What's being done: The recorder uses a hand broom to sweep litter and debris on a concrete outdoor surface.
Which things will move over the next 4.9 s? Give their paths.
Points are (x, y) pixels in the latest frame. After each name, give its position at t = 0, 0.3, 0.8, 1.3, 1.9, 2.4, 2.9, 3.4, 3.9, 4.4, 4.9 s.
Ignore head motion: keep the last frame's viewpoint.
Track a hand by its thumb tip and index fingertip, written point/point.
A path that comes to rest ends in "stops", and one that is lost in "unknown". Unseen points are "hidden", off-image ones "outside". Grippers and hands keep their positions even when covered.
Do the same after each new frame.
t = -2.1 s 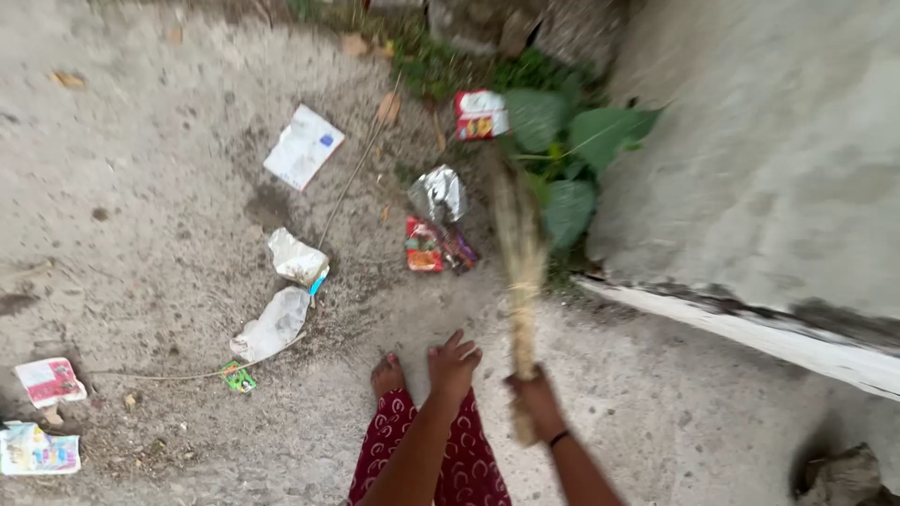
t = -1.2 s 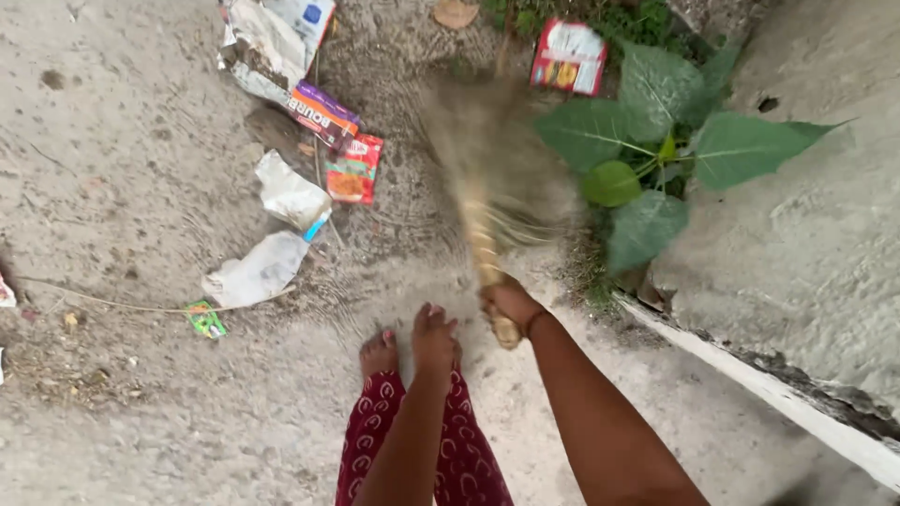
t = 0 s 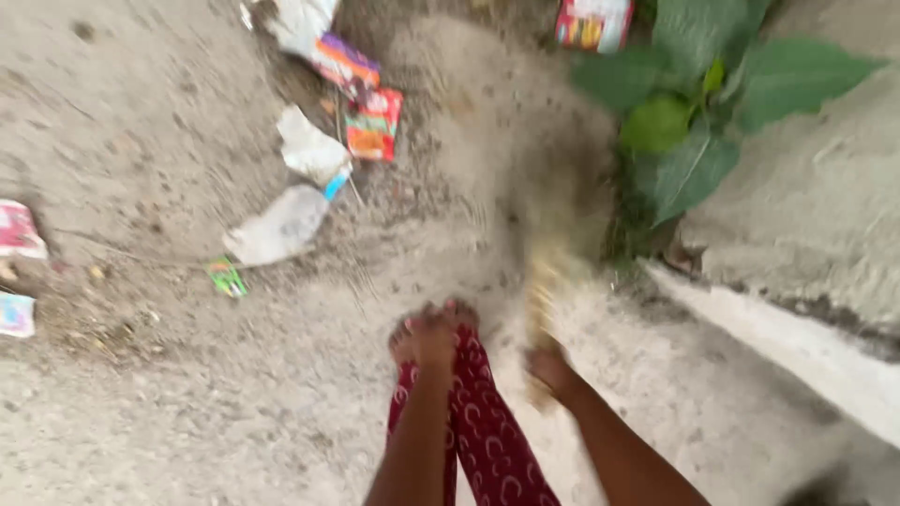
straw hand broom: (553, 246) (267, 198) (406, 201) (422, 200) (501, 186) (506, 171) (660, 256) (688, 233) (635, 227) (478, 154) (460, 221)
red Mahesh snack packet: (373, 125) (250, 66) (135, 96) stops
white and orange packet with blue logo: (232, 70) (232, 70) (232, 70) (232, 70) (232, 70) (232, 70) (337, 73) (445, 24) stops
red and white snack packet: (593, 22) (593, 22) (593, 22) (593, 22) (593, 22) (593, 22) (593, 22) (593, 22) (529, 156) (409, 123) (283, 121)
silvery white wrapper with blue edge: (314, 152) (167, 150) outside stops
left hand: (438, 317)/(431, 305) (301, 338)/(279, 333) (340, 314)/(339, 318) (355, 312)/(352, 311) (449, 273)/(444, 264) (477, 277)/(462, 266) (490, 282)/(479, 271) (486, 288)/(478, 278) (519, 290)/(508, 280) (456, 283)/(447, 284) (396, 297)/(384, 293)
right hand: (518, 350)/(514, 347) (361, 319)/(356, 294) (439, 294)/(439, 293) (489, 356)/(483, 323) (520, 299)/(517, 304) (499, 282)/(499, 295) (609, 393)/(610, 384) (679, 394)/(696, 362) (681, 395)/(697, 358) (495, 277)/(492, 274) (460, 311)/(462, 318)

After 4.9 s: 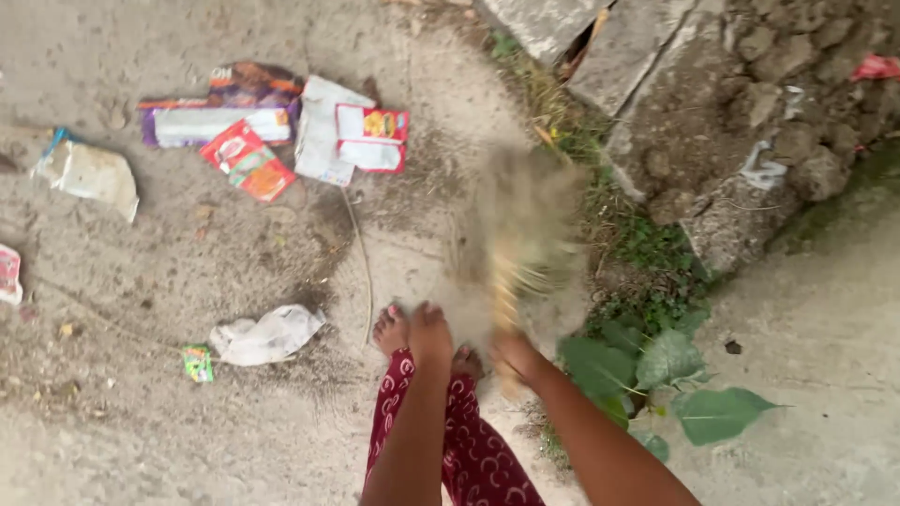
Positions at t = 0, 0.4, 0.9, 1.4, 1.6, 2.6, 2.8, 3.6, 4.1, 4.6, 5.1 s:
straw hand broom: (510, 253) (392, 198) (362, 147) (525, 221) (427, 159) (438, 169) (339, 141) (233, 133) (132, 254) (180, 236) (188, 251)
red Mahesh snack packet: (247, 162) (263, 172) (203, 139) stops
purple Bourbon biscuit wrapper: (221, 112) (162, 123) (140, 77) stops
white and orange packet with blue logo: (326, 131) (255, 97) (182, 10) (9, 34) stops
red and white snack packet: (371, 139) (31, 85) outside stops
left hand: (435, 311)/(426, 305) (382, 318)/(372, 319) (382, 279)/(377, 272) (393, 265)/(390, 266) (384, 249)/(381, 248) (379, 243)/(378, 240) (365, 253)/(367, 251) (324, 266)/(326, 263) (236, 229)/(228, 257) (226, 236)/(184, 212) (230, 243)/(194, 210)
right hand: (493, 338)/(493, 345) (470, 380)/(473, 336) (419, 269)/(422, 266) (526, 285)/(525, 297) (453, 252)/(461, 244) (452, 254)/(454, 259) (404, 226)/(404, 228) (364, 217)/(367, 193) (285, 197)/(275, 179) (288, 155)/(267, 141) (296, 174)/(283, 168)

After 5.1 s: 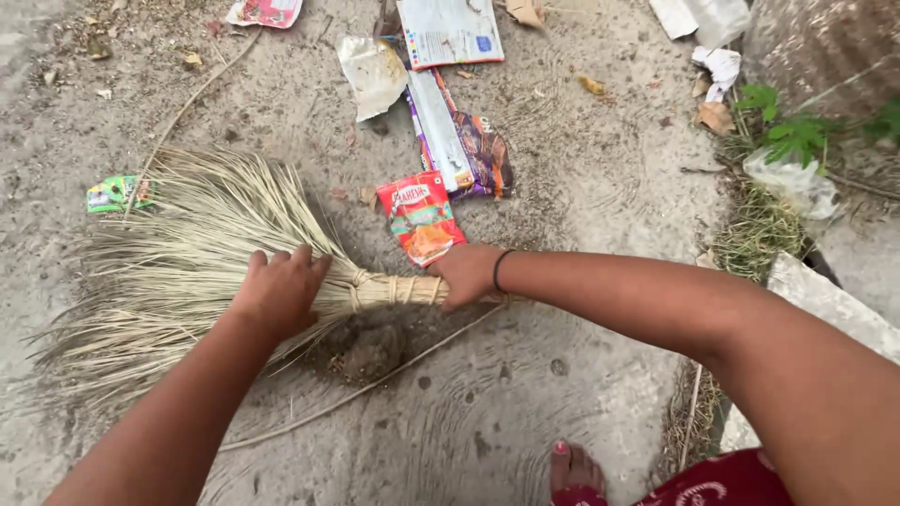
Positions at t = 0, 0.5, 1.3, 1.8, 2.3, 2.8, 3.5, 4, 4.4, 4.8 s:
straw hand broom: (274, 274) (261, 277) (308, 217) (349, 350) (318, 173) (340, 247) (269, 396) (211, 201) (189, 405) (87, 284)
white and orange packet with blue logo: (450, 31) (450, 31) (450, 31) (450, 31) (450, 31) (450, 31) (292, 77) (153, 78) stops
silvery white wrapper with blue edge: (373, 74) (373, 74) (373, 74) (373, 74) (373, 74) (373, 74) (216, 60) (156, 99) (118, 124) (118, 124)
white plastic bag: hidden hidden hidden (126, 271) (86, 325) (50, 373) outside stops
small green sachet: (118, 194) (118, 194) (118, 194) (118, 194) (118, 194) (118, 194) (118, 194) (118, 194) (59, 178) outside
long thin twig: (380, 381) (380, 381) (380, 345) hidden hidden hidden (257, 192) (48, 261) stops
brown dirt clod: (366, 351) (366, 351) hidden hidden hidden hidden (364, 75) (247, 101) stops
left hand: (315, 317)/(326, 252) (325, 315)/(304, 257) (347, 315)/(348, 238) (363, 327)/(375, 263) (268, 324)/(249, 261) (241, 372)/(213, 316) (219, 364)/(165, 302) outside (1, 493)/outside outside
right hand: (448, 312)/(441, 286) (428, 320)/(427, 285) (467, 236)/(471, 207) (490, 317)/(474, 278) (476, 234)/(487, 192) (483, 220)/(489, 201) (419, 335)/(412, 299) (410, 259)/(404, 223) (325, 330)/(317, 310) (337, 304)/(325, 271)

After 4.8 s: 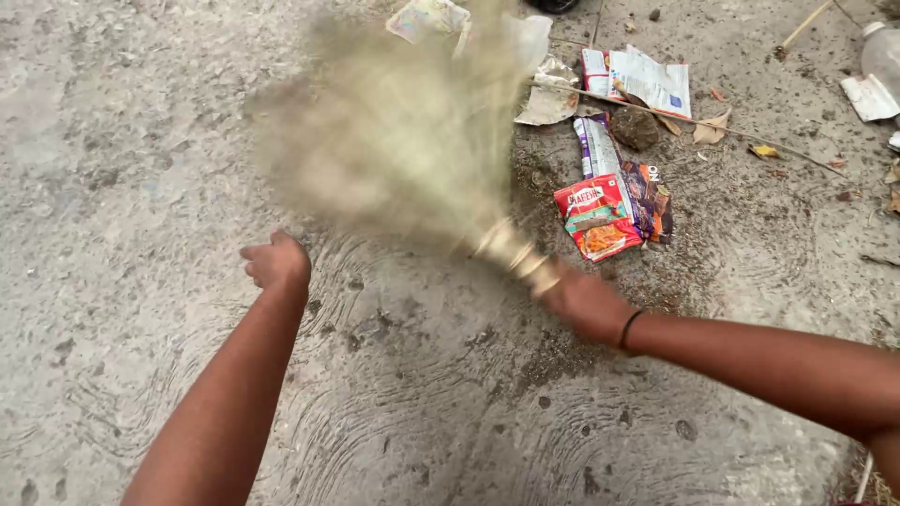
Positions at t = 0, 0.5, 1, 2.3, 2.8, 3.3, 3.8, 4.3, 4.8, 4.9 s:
straw hand broom: (429, 169) (443, 160) (322, 315) (631, 423) (710, 326) (765, 307) (617, 353) (629, 224) (576, 478) (562, 432)
red Mahesh snack packet: (598, 216) (598, 216) (598, 216) (598, 216) (681, 137) (698, 191) stops
small green sachet: (417, 64) (423, 14) (654, 123) stops
left hand: (280, 234)/(243, 252) (287, 261)/(278, 281) (258, 295)/(224, 328) (542, 436)/(602, 402) (596, 418)/(650, 397) (576, 413)/(612, 397) (544, 404)/(592, 382) (533, 319)/(509, 263) (471, 337)/(433, 317) (470, 341)/(439, 323)
right hand: (540, 296)/(546, 270) (499, 252)/(510, 243) (445, 333)/(425, 311) (814, 469)/(828, 445) (861, 467)/(872, 429) outside (774, 411)/(769, 377) (717, 340)/(746, 327) (731, 486)/(721, 453) (719, 467)/(716, 444)

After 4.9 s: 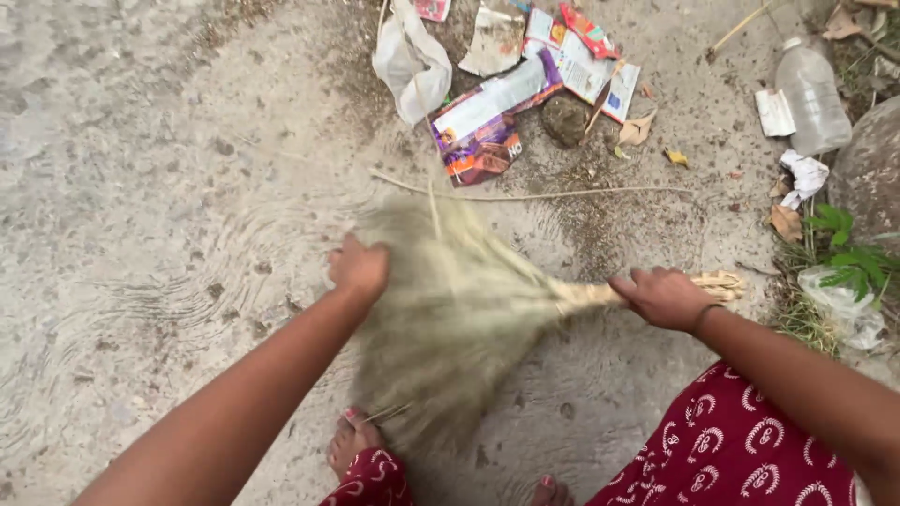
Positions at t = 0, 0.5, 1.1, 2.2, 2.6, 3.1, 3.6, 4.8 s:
straw hand broom: (485, 309) (480, 134) (318, 136) (330, 213) (426, 119) (420, 92) (400, 174) (218, 267)
red Mahesh snack packet: (586, 31) (655, 43) outside outside outside outside outside hidden
purple Bourbon biscuit wrapper: (488, 119) (619, 61) (616, 43) (616, 43) (616, 43) (666, 33) (675, 57) (675, 57)
long thin twig: (532, 197) (583, 185) (559, 182) stops
left hand: (374, 242)/(339, 229) (370, 239)/(344, 241) (377, 214)/(340, 226) (368, 226)/(326, 236) (372, 221)/(329, 230) (381, 217)/(337, 224) (379, 222)/(339, 224) (296, 225)/(251, 254)
right hand: (619, 307)/(617, 288) (562, 269)/(583, 252) (427, 287)/(431, 247) (456, 304)/(434, 283) (490, 225)/(486, 204) (478, 268)/(492, 240) (498, 274)/(490, 255) (376, 308)/(348, 299)

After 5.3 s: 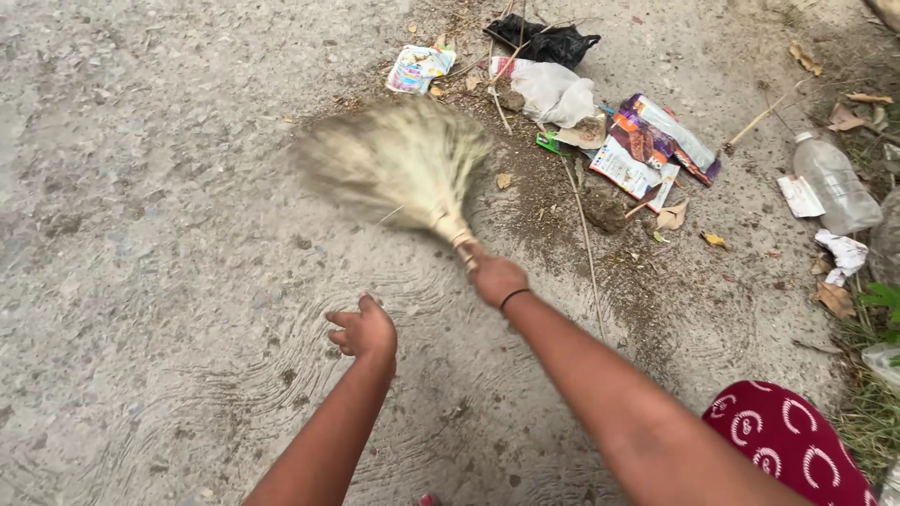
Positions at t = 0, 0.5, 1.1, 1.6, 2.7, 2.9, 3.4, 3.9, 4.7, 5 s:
straw hand broom: (415, 183) (414, 279) (563, 214) (514, 268) (623, 293) (631, 335) (637, 378) (705, 392) (700, 353) outside
purple Bourbon biscuit wrapper: (661, 136) (661, 136) (661, 136) (661, 136) (661, 136) (661, 136) (661, 136) (661, 136) (661, 136) (805, 130)
white and orange packet with blue logo: (634, 173) (634, 173) (634, 173) (634, 173) (634, 173) (634, 173) (634, 173) (634, 173) (634, 173) (686, 133)
left hand: (364, 294)/(324, 316) (401, 281)/(391, 298) (436, 279)/(404, 297) (462, 263)/(429, 277) (592, 326)/(623, 278) (597, 369)/(650, 328) (594, 366)/(613, 354) (610, 421)/(655, 404) (617, 407)/(651, 397) (612, 404)/(649, 397)
right hand: (475, 265)/(465, 244) (537, 367)/(521, 341) (619, 317)/(616, 296) (624, 357)/(633, 322) (738, 403)/(742, 374) (730, 450)/(736, 415) (734, 471)/(733, 440) (842, 465)/(847, 447) (818, 423)/(829, 403) outside

